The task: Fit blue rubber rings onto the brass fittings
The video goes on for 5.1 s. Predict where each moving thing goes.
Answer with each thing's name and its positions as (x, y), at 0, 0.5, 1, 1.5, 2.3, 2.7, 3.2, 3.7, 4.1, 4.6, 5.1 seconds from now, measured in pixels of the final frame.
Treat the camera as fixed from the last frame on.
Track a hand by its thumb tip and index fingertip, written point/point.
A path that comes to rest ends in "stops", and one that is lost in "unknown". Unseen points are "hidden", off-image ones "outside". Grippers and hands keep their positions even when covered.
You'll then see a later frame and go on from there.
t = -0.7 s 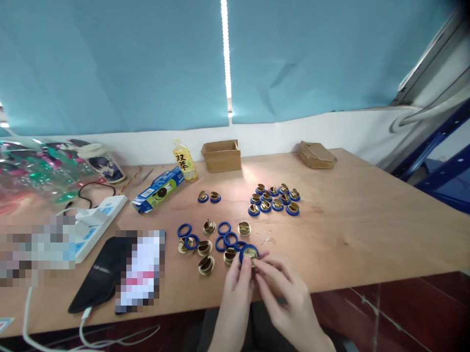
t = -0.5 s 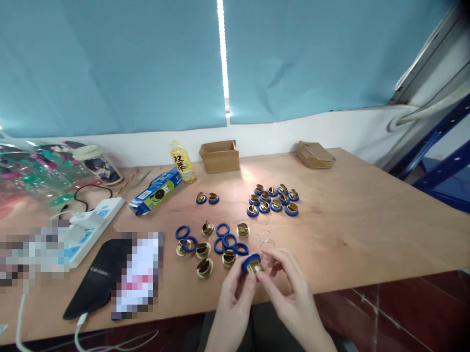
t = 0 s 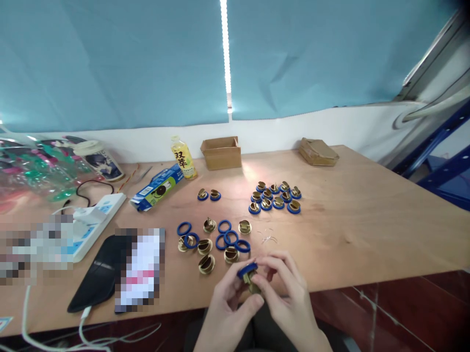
blue rubber ring: (247, 270) (245, 278) (248, 274) (237, 268) (231, 251) (233, 238) (234, 239) (234, 239) (234, 239) hidden hidden
round brass fitting: (249, 280) (246, 285) (249, 279) (239, 262) (269, 262) (266, 263) (258, 277) (259, 281) (263, 284) (233, 239) hidden
left hand: (264, 294)/(259, 264) (259, 297)/(257, 267) (258, 292)/(255, 267) (240, 268)/(243, 257) (228, 243)/(227, 244) (234, 237)/(233, 230) (259, 275)/(263, 263) (265, 285)/(267, 272) (260, 280)/(264, 271) (238, 241)/(239, 234) (239, 235)/(242, 223)
right hand: (260, 275)/(256, 267) (259, 281)/(255, 285) (262, 278)/(255, 280) (264, 276)/(255, 275) (279, 262)/(272, 270) (271, 269)/(280, 278) (258, 291)/(267, 302) (263, 289)/(275, 306) (265, 277)/(278, 302) (273, 246)/(270, 251) (271, 231)/(268, 236)

